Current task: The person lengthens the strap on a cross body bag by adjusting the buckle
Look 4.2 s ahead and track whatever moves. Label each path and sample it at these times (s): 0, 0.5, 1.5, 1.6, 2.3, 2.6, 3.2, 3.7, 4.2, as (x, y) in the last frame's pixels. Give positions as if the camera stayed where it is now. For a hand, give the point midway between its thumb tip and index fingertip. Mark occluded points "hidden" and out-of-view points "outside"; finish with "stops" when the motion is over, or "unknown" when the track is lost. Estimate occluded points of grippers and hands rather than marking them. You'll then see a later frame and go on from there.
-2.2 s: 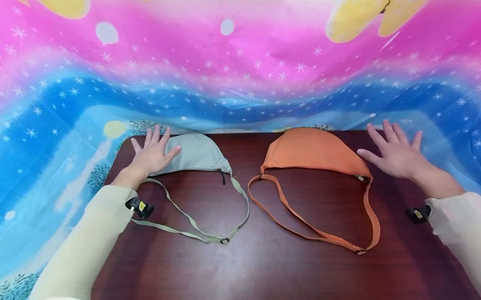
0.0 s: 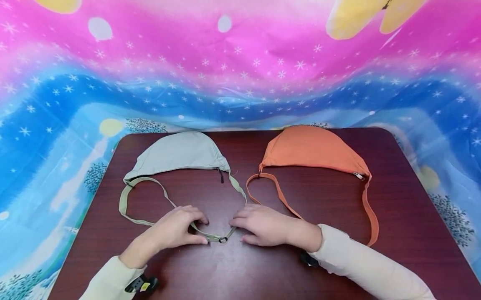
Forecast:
left hand: (209, 235) (206, 237) (206, 212) (207, 212) (212, 205) (213, 203) (215, 202) stops
right hand: (237, 232) (239, 240) (223, 214) (223, 210) (222, 203) (221, 203) (221, 199) (219, 201) (218, 204)

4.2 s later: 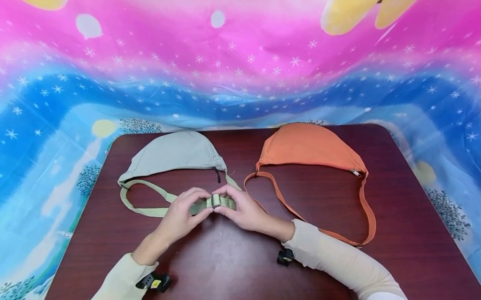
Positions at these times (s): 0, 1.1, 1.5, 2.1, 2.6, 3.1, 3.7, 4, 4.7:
right hand: (215, 204) (214, 202) (213, 204) (214, 204) (212, 199) (213, 198) (214, 197) (214, 195) (216, 191)

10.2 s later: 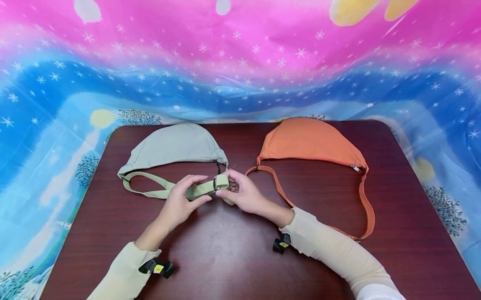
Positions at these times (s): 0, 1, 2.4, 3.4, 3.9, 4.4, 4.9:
left hand: (210, 188) (208, 187) (202, 189) (202, 187) (202, 187) (202, 188) (197, 189)
right hand: (219, 189) (209, 186) (209, 187) (208, 187) (211, 182) (202, 188) (203, 186)

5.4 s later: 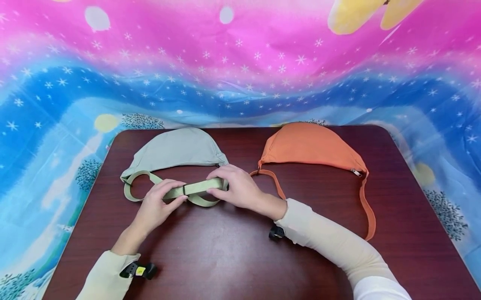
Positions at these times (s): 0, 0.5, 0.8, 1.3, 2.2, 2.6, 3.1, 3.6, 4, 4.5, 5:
left hand: (188, 193) (178, 192) (176, 192) (175, 189) (177, 187) (177, 187) (173, 186) (172, 190) (172, 189) (156, 186) (150, 186)
right hand: (209, 186) (213, 185) (214, 184) (218, 177) (200, 202) (206, 198) (218, 182) (230, 173) (231, 176) (243, 167) (242, 185)

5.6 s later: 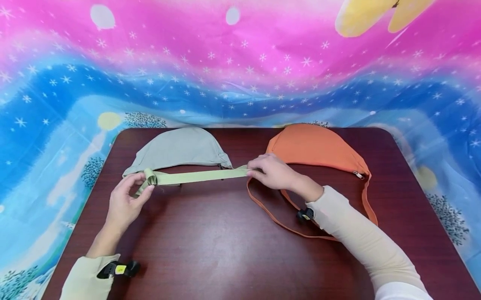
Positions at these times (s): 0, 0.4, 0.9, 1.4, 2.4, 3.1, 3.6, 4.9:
left hand: (150, 183) (145, 182) (148, 182) (156, 184) (170, 187) (171, 186) (171, 185) (163, 188)
right hand: (252, 176) (264, 166) (264, 167) (232, 201) (192, 191) (177, 187) (175, 186) (171, 185)

